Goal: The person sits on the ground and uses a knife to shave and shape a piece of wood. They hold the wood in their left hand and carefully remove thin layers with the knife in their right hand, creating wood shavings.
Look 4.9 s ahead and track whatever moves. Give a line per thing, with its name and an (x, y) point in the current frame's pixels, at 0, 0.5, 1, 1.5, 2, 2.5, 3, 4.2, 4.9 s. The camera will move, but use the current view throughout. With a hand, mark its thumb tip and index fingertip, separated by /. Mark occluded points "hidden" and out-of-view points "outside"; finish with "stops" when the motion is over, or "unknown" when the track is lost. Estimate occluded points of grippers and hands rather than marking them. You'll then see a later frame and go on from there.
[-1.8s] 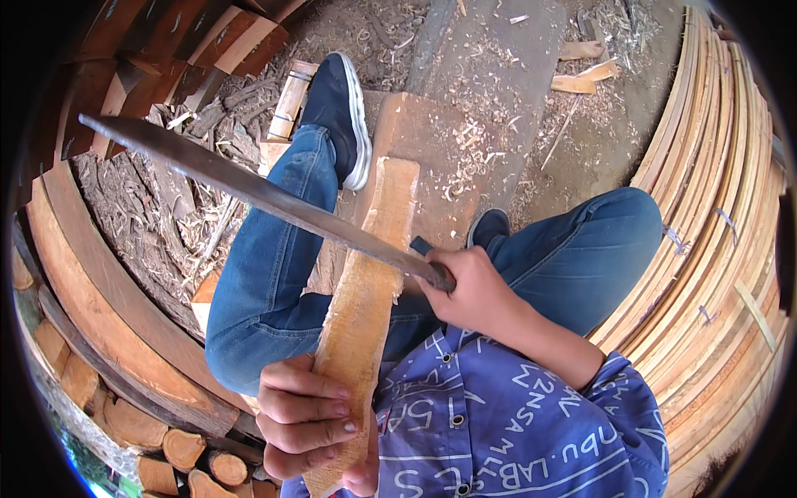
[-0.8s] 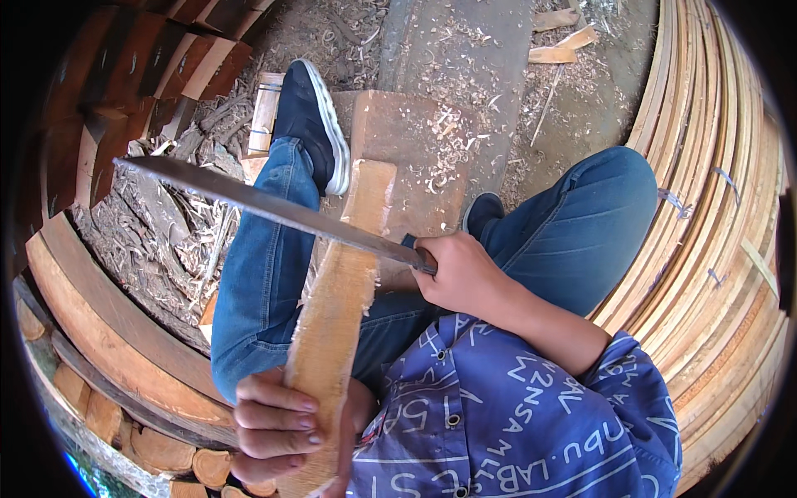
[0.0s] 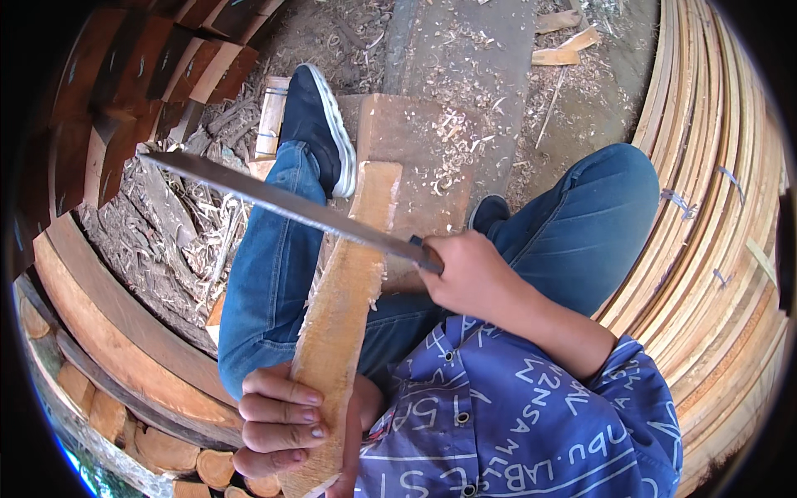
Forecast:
long machete with wooden handle: (326, 220) (311, 267) (333, 213) (331, 224) (363, 94) (323, 196) (318, 197) (637, 75) (615, 145)
flat pale piece of wood: (342, 305) (342, 303) (353, 311) (339, 303) (273, 317) (297, 313) (305, 309) (414, 271) (469, 268)
left hand: outside/(295, 455) outside/(291, 452) outside/(320, 461) outside/(284, 453) (223, 466)/(220, 406) (248, 479)/(237, 419) (261, 496)/(245, 430) (231, 330)/(258, 319) (371, 358)/(358, 284)
right hand: (429, 274)/(433, 271) (432, 285)/(432, 277) (442, 267)/(446, 258) (448, 245)/(450, 229) (431, 220)/(446, 223) (422, 247)/(437, 248) (417, 255)/(422, 253) (595, 208)/(580, 215) (565, 210)/(577, 219)

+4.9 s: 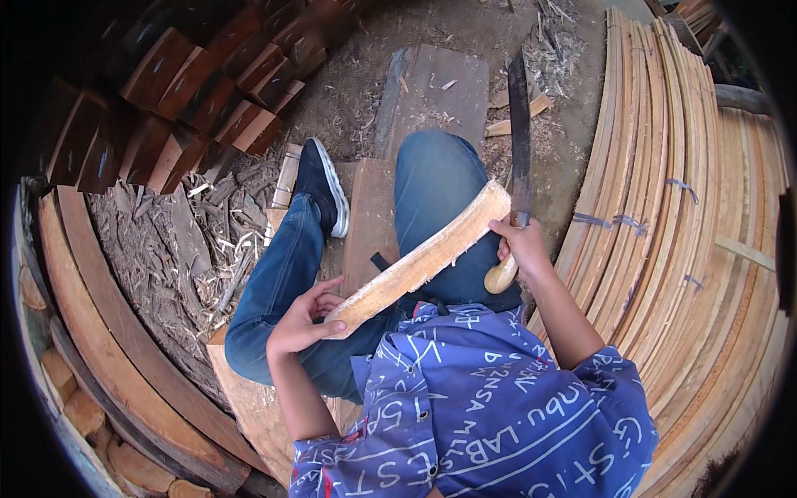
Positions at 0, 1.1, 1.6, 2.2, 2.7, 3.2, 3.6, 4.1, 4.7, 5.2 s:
long machete with wooden handle: (521, 168) (424, 186) (436, 199) (427, 192) (396, 138) (445, 68) (410, 117) (389, 133) (347, 139) (328, 204)
flat pale piece of wood: (421, 264) (446, 225) (447, 222) (451, 216) (407, 172) (370, 149) (349, 156) (338, 178) (318, 239) (347, 278)
left hand: (349, 331)/(343, 281) (395, 290)/(378, 277) (401, 289)/(380, 277) (404, 287)/(384, 271) (387, 261)/(372, 259) (378, 240)/(364, 243) (382, 245)/(370, 246) (385, 270)/(349, 223) (273, 246)/(260, 254) (316, 315)/(302, 323)
right hand: (491, 222)/(504, 227) (488, 244)/(501, 238) (517, 229)/(525, 222) (497, 234)/(507, 226) (430, 239)/(453, 243) (404, 198)/(423, 209) (380, 204)/(401, 204) (364, 220)/(383, 211) (369, 231)/(383, 220) (404, 272)/(411, 267)

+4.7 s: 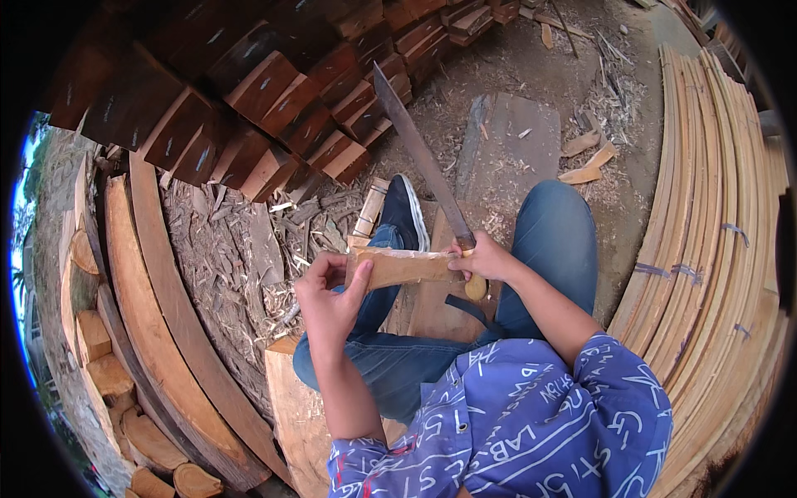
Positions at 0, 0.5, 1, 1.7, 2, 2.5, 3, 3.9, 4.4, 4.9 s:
long machete with wooden handle: (436, 181) (414, 238) (373, 274) (385, 285) (394, 273) (389, 284) (408, 271) (418, 259) (387, 286) (388, 284)
flat pale piece of wood: (405, 266) (429, 302) (437, 294) (446, 300) (451, 292) (454, 298) (450, 300) (449, 292) (448, 293) (442, 297)
left hand: (368, 264)/(353, 270) (396, 332)/(381, 338) (409, 342)/(379, 332) (423, 353)/(389, 347) (432, 348)/(404, 338) (444, 359)/(415, 348) (433, 358)/(403, 351) (427, 342)/(393, 345) (416, 342)/(384, 347) (414, 352)/(387, 356)
right hand: (449, 267)/(462, 257) (478, 306)/(484, 303) (455, 314)/(465, 327) (461, 316)/(471, 331) (463, 318)/(474, 332) (467, 318)/(481, 337) (470, 320)/(485, 338) (470, 307)/(479, 330) (460, 319)/(473, 337) (455, 323)/(471, 336)

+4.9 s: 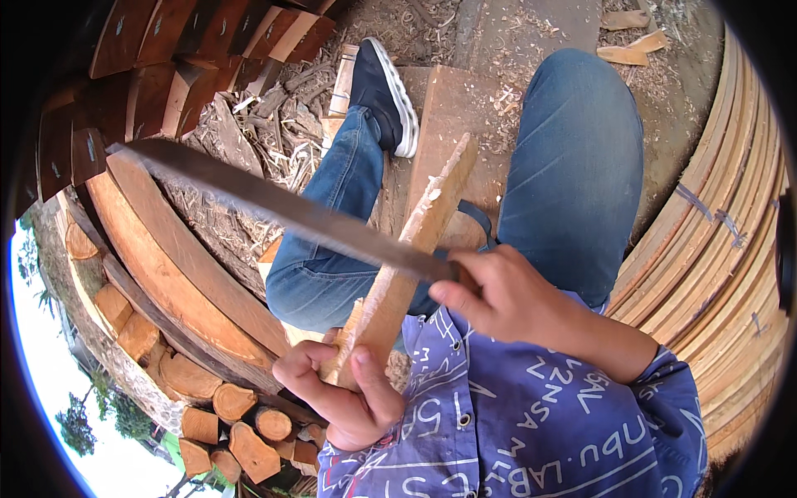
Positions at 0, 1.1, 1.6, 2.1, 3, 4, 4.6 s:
long machete with wooden handle: (330, 228) (345, 233) (368, 182) (325, 228) (318, 240) (328, 241) (334, 213)
left hand: (362, 350)/(327, 353) (373, 358)/(335, 359) (363, 354)/(323, 352) (344, 347)/(317, 346) (339, 343)/(310, 337) (371, 354)/(328, 351) (377, 350)/(340, 357)
right hand: (430, 296)/(460, 296) (443, 302)/(471, 298) (448, 263)/(471, 270) (425, 289)/(451, 286) (410, 292)/(439, 289) (435, 293)/(462, 301) (443, 282)/(463, 290)

